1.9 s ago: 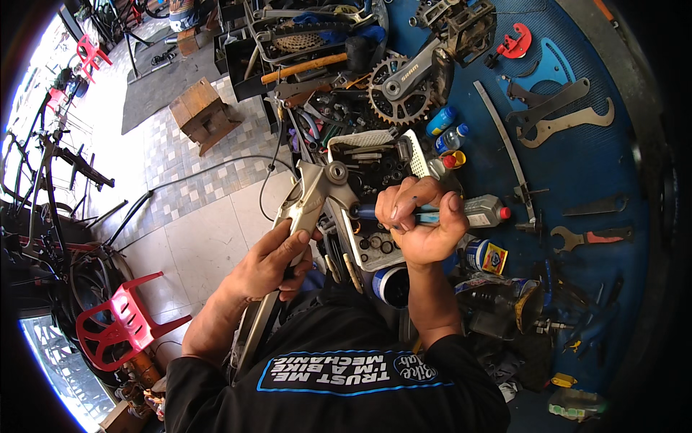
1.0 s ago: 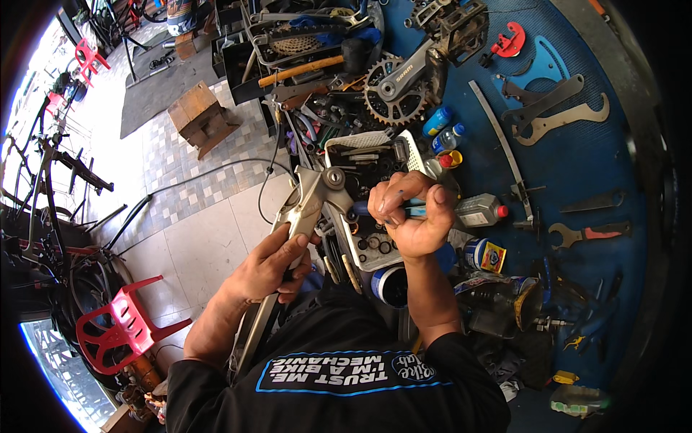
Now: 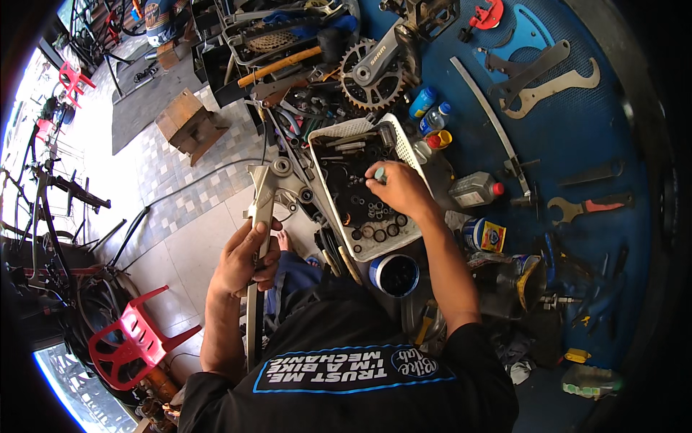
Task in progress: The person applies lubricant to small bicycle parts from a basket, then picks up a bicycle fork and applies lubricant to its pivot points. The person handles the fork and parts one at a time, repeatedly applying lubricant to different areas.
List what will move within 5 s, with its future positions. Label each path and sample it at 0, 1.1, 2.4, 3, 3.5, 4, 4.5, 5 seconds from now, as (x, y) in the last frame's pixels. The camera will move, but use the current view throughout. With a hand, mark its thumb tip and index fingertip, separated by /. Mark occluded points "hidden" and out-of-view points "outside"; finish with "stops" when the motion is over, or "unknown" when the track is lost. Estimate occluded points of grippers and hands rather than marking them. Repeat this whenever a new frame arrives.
silver bicycle fork (rear swingarm): (261, 224) (268, 227) (270, 231) (268, 228) (268, 226) (268, 224) (247, 201) (244, 199)
blue grease syringe: (381, 176) (354, 190) (351, 192) (342, 188) (340, 185) (343, 186) (339, 191) (295, 185)
left hand: (259, 221)/(280, 228) (266, 226)/(286, 235) (269, 234)/(289, 237) (270, 230)/(287, 234) (270, 228)/(288, 233) (271, 228)/(286, 231) (263, 213)/(268, 210) (290, 211)/(284, 200)
right hand: (369, 182)/(371, 175) (348, 196)/(352, 190) (318, 203)/(321, 200) (314, 202)/(319, 197) (313, 206)/(319, 199) (317, 201)/(313, 196) (304, 193)/(309, 177) (257, 197)/(280, 180)

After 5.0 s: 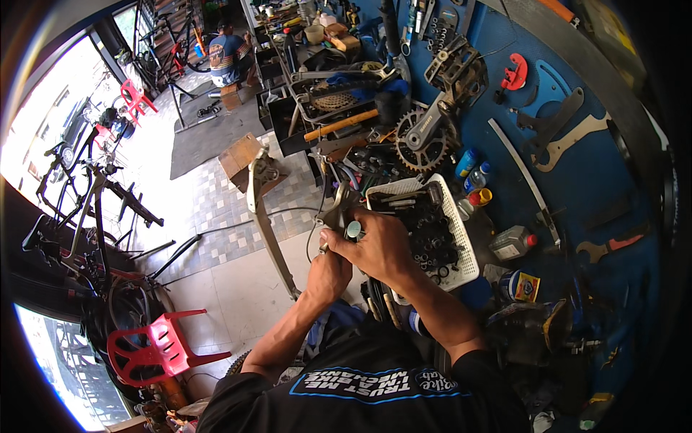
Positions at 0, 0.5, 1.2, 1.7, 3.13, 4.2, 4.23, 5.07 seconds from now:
silver bicycle fork (rear swingarm): (308, 238) (318, 253) (321, 260) (347, 274) (352, 278) (330, 273) (331, 273) (341, 271)
blue grease syringe: (355, 231) (349, 236) (426, 222) (413, 232) (400, 235) (427, 229) (428, 230) (401, 249)
left hand: (345, 254)/(341, 244) (305, 273)/(282, 254) (327, 281)/(330, 274) (374, 287)/(369, 283) (384, 289)/(377, 285) (341, 282)/(341, 271) (341, 282)/(342, 272) (352, 283)/(350, 275)
right hand: (323, 236)/(342, 225) (327, 242)/(338, 232) (454, 183)/(429, 207) (469, 204)/(425, 233) (441, 215)/(390, 233) (419, 235)/(423, 230) (421, 235)/(424, 229) (398, 263)/(395, 260)

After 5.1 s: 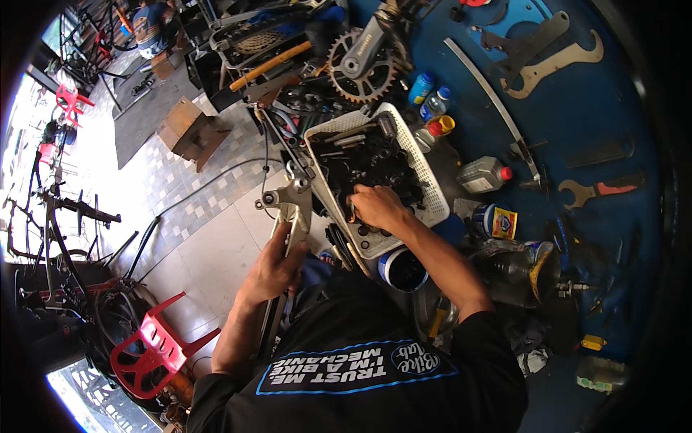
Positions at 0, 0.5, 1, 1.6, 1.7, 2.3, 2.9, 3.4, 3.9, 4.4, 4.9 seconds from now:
silver bicycle fork (rear swingarm): (290, 234) (299, 234) (295, 239) (299, 246) (301, 247) (297, 241) (294, 240) (256, 227) (231, 215) (241, 212) (245, 212)
blue grease syringe: (358, 192) (365, 182) (326, 215) (325, 185) (326, 186) (328, 180) (320, 186) (382, 154) (402, 187) (412, 184) (414, 186)
left hand: (304, 246)/(302, 236) (321, 248)/(315, 232) (331, 247)/(322, 242) (337, 255)/(326, 238) (337, 258)/(326, 242) (331, 260)/(320, 234) (329, 257)/(318, 238) (279, 238)/(266, 219) (247, 219)/(234, 197) (256, 218)/(247, 197) (260, 217)/(252, 199)
right hand: (357, 208)/(353, 205) (344, 180)/(345, 173) (314, 204)/(303, 193) (310, 205)/(309, 192) (315, 209)/(313, 198) (317, 206)/(307, 194) (308, 209)/(307, 200) (362, 164)/(353, 129) (401, 144)/(381, 147) (417, 136)/(400, 144) (421, 133)/(405, 143)

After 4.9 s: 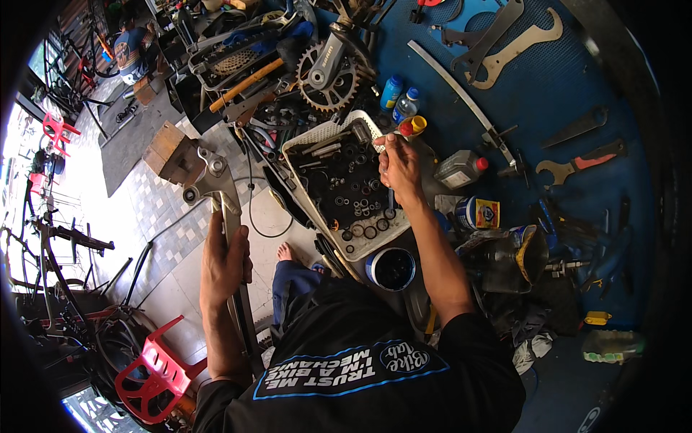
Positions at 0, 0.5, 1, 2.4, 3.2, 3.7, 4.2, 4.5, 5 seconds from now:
silver bicycle fork (rear swingarm): (229, 225) (229, 227) (203, 202) (150, 239) (103, 268) (96, 269) (98, 264) (107, 259) (106, 251)
blue grease syringe: (390, 186) (352, 172) hidden hidden hidden hidden hidden hidden hidden
left hand: (243, 229)/(235, 213) (243, 230)/(230, 210) (218, 195)/(207, 179) (131, 284)/(137, 285) (100, 303)/(103, 302) (87, 294)/(90, 294) (83, 282)/(84, 280) (101, 293)/(104, 296) (94, 274)/(97, 274)
right hand: (391, 135)/(377, 146) (343, 169)/(338, 155) (289, 216)/(290, 174) (218, 241)/(216, 229) (137, 262)/(134, 251) (130, 274)/(128, 265) (129, 280)/(130, 269) (135, 258)/(132, 245) (130, 273)/(130, 267)

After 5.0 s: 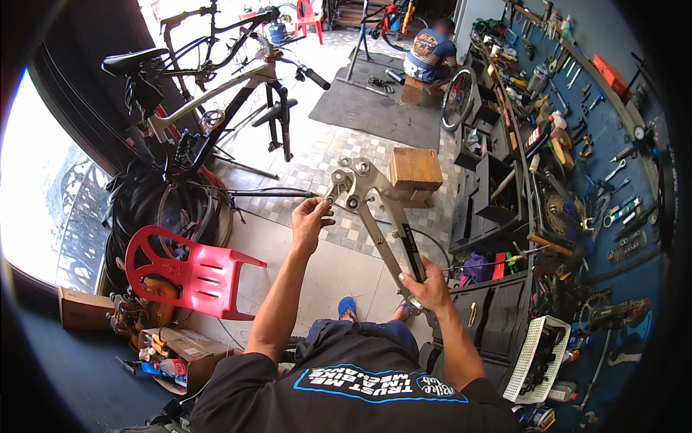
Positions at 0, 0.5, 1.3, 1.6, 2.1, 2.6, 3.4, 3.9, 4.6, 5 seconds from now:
silver bicycle fork (rear swingarm): (389, 222) (383, 224) (374, 224) (368, 247) (375, 242) (365, 233) (375, 243) (384, 221) (388, 223) (383, 219)
left hand: (327, 201)/(326, 202) (336, 198)/(336, 204) (328, 199)/(328, 204) (327, 226)/(329, 220) (332, 223)/(329, 223) (325, 198)/(328, 199) (323, 223)/(328, 220) (328, 182)/(332, 181) (330, 198)/(338, 194) (343, 208)/(342, 208)
right hand: (402, 275)/(406, 271) (399, 284)/(407, 277) (393, 283)/(399, 279) (404, 290)/(410, 283) (405, 288)/(413, 283) (376, 293)/(384, 291) (404, 292)/(409, 283) (373, 281)/(383, 285) (392, 280)/(400, 281) (392, 278)/(402, 274)

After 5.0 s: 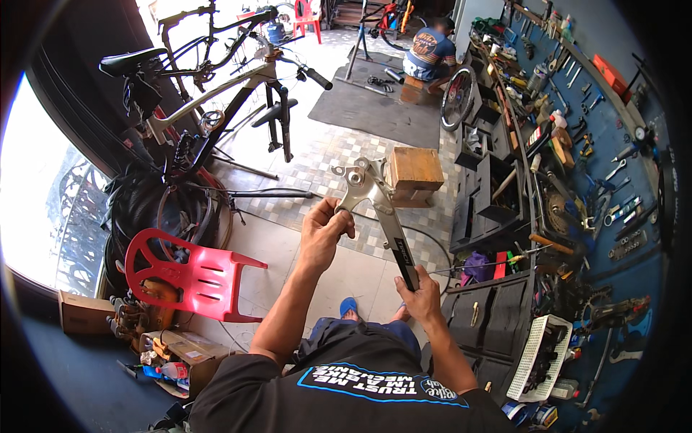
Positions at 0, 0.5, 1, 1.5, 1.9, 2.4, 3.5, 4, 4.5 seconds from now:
silver bicycle fork (rear swingarm): (388, 221) (391, 227) (386, 226) (390, 234) (414, 271) (483, 250) (570, 205) (579, 223) (579, 223)
left hand: (348, 211)/(347, 211) (344, 227)/(343, 230) (339, 219)/(341, 219) (343, 217)/(346, 220) (350, 255)/(353, 258) (437, 227)/(438, 233) (449, 287)/(443, 290) (461, 283)/(457, 279) (486, 328)/(471, 326)
right hand: (397, 280)/(406, 276) (414, 279)/(422, 270) (404, 279)/(412, 271) (406, 281)/(414, 273) (421, 303)/(429, 289) (466, 296)/(474, 298) (559, 204)/(564, 205) (547, 245)/(551, 238) (515, 366)/(520, 364)

